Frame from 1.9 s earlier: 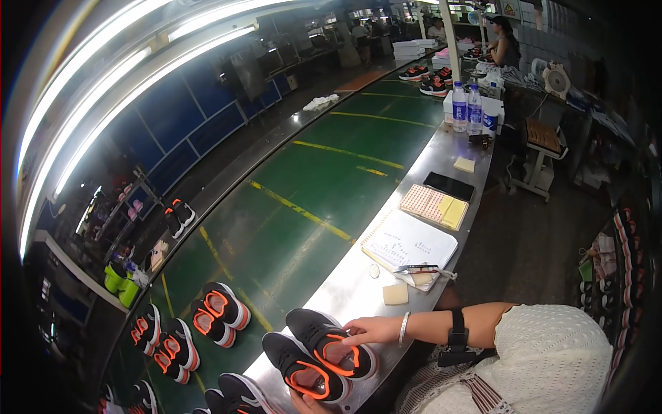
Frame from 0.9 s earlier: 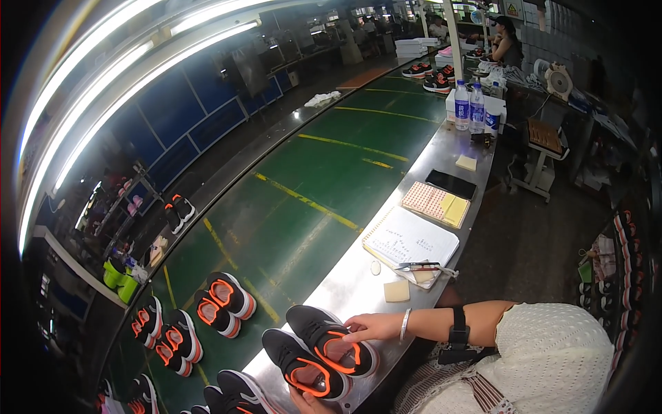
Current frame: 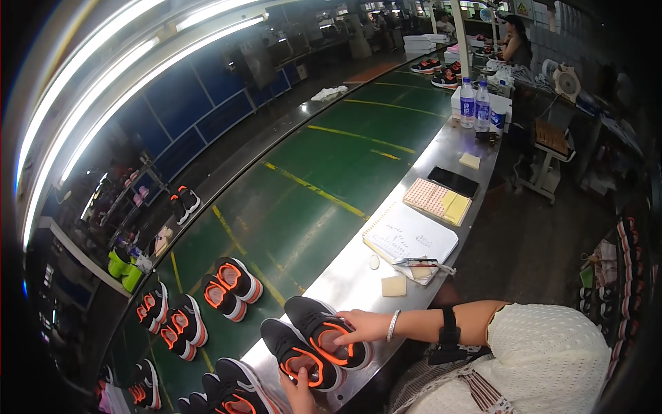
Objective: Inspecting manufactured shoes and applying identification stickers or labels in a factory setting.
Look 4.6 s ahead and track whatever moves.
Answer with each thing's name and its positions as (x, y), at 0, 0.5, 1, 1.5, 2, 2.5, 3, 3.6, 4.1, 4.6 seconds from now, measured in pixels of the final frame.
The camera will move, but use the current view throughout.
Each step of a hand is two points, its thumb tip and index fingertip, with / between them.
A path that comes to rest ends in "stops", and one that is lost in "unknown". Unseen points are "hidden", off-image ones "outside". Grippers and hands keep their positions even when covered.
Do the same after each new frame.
black and orange sneaker (left foot): (296, 356) (295, 357) (293, 359) (291, 360) (290, 359) (290, 360) (288, 360) (287, 361) (286, 361) (278, 359)
black and orange sneaker (right foot): (327, 333) (325, 334) (322, 336) (321, 337) (320, 337) (319, 338) (317, 338) (316, 340) (314, 340) (307, 339)
left hand: (303, 369)/(289, 358) (300, 369)/(288, 358) (298, 370)/(285, 358) (298, 372)/(283, 360) (297, 372)/(278, 362) (296, 372)/(280, 361) (294, 373)/(279, 361) (294, 373)/(279, 362) (293, 373)/(278, 361) (259, 377)/(242, 369)
right hand: (335, 344)/(338, 319) (332, 343)/(334, 319) (331, 344)/(332, 316) (329, 346)/(330, 319) (326, 348)/(328, 318) (326, 347)/(328, 321) (325, 348)/(327, 323) (324, 349)/(326, 322) (322, 349)/(324, 322) (416, 218)/(416, 213)

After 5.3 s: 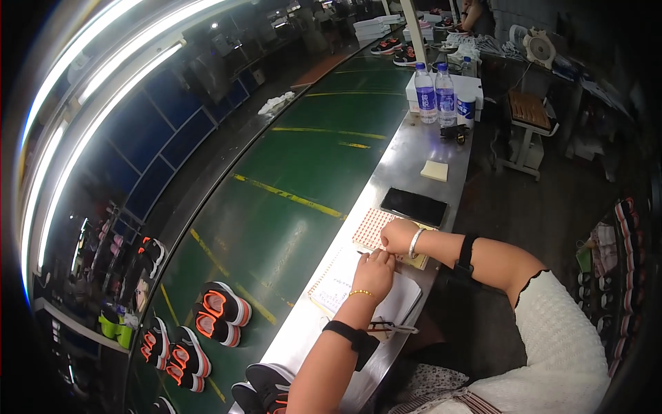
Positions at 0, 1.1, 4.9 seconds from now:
right hand: (391, 249)/(390, 247) (249, 397)/(214, 361) (300, 344)/(294, 331)

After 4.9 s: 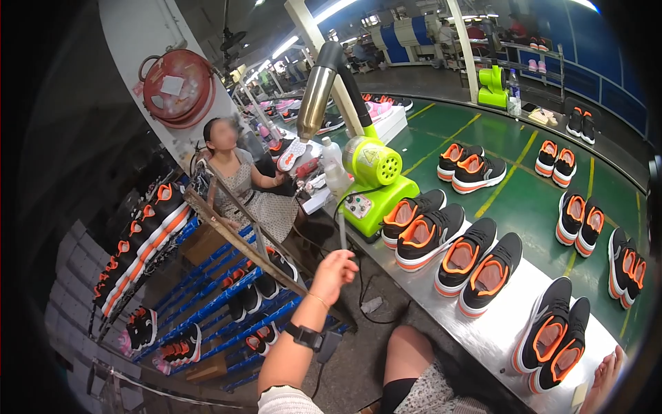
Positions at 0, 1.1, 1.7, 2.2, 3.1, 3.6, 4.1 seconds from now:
thin translucent strip: (342, 232) hidden (599, 363) (604, 355) hidden hidden hidden
left hand: (344, 255)/(351, 256) (522, 345)/(531, 343) (426, 261)/(436, 245) (426, 257)/(438, 237) (484, 372)/(495, 359) unknown
right hand: (611, 363)/(614, 352) (583, 364)/(583, 355) (586, 371)/(583, 371) (589, 363)/(586, 362) (593, 387)/(592, 376) unknown

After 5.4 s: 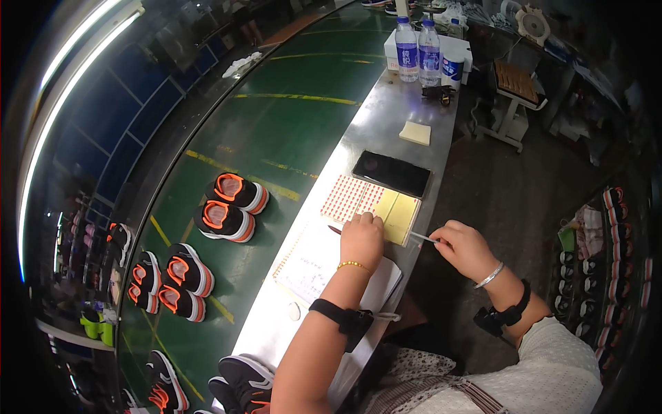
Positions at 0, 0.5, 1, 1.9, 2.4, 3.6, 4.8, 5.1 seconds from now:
thin translucent strip: (422, 238) (391, 229) hidden hidden hidden hidden hidden hidden
pair of black and orange sneakers: (231, 207) (231, 207) (231, 207) (231, 207) (244, 191) (200, 293) (183, 315) (183, 315)
pair of black and orange sneakers: (186, 283) (186, 283) (186, 283) (186, 283) (186, 283) (176, 344) (165, 356) (165, 356)
left hand: (379, 228)/(373, 230) (378, 229)/(374, 228) (353, 222)/(349, 223) (353, 241)/(345, 224) outside outside outside outside
right hand: (440, 245)/(436, 239) (403, 234)/(400, 231) (395, 233)/(392, 230) (374, 250)/(377, 236) (262, 228)/(242, 204) (180, 359)/(186, 343) (289, 334)/(287, 328) (306, 313)/(305, 308)

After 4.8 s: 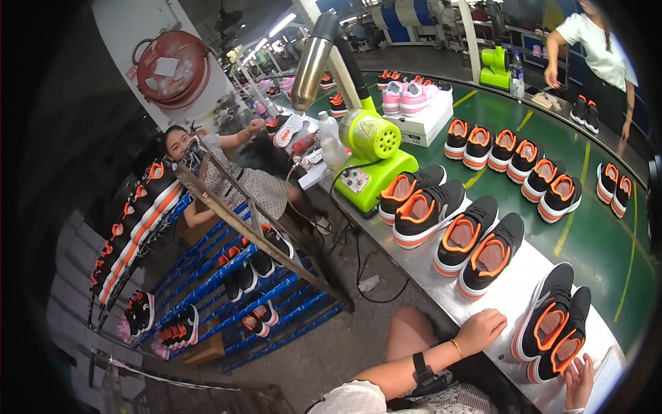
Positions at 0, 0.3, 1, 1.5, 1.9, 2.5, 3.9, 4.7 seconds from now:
black and orange sneaker (left foot): (543, 313) (543, 313) (543, 313) (543, 313) (543, 313) (543, 313) (524, 319) (522, 315)
black and orange sneaker (right foot): (563, 336) (563, 336) (563, 336) (563, 336) (563, 336) (560, 336) (550, 348) (552, 345)
right hand: (587, 364)/(583, 355) (588, 374)/(583, 368) (578, 362)/(575, 354) (576, 363)/(573, 356) (576, 364)/(573, 355) (566, 354)/(571, 340) (558, 365)/(559, 346) (560, 361)/(555, 347)

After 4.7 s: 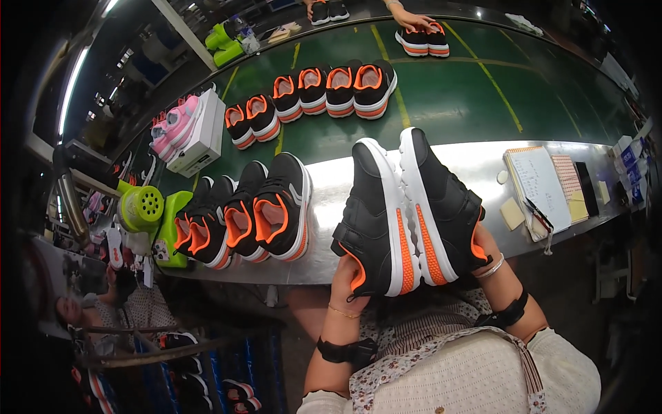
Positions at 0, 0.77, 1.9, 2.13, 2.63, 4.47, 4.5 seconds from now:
black and orange sneaker (left foot): (374, 221) (350, 213) (119, 282) (117, 283) (111, 274) (355, 233) (354, 232)
black and orange sneaker (right foot): (440, 210) (424, 208) (338, 212) (338, 212) (338, 212) (429, 225) (429, 225)
left hand: (360, 259)/(370, 239) (331, 251)/(332, 230) (116, 293)/(120, 275) (111, 291)/(113, 281) (104, 283)/(106, 273) (340, 263)/(351, 245) (338, 264)/(349, 245)
right hand: (462, 215)/(444, 210) (449, 217)/(432, 201) (415, 217)/(410, 198) (415, 220)/(411, 202) (414, 216)/(414, 204) (445, 224)/(402, 225) (446, 225)/(403, 225)

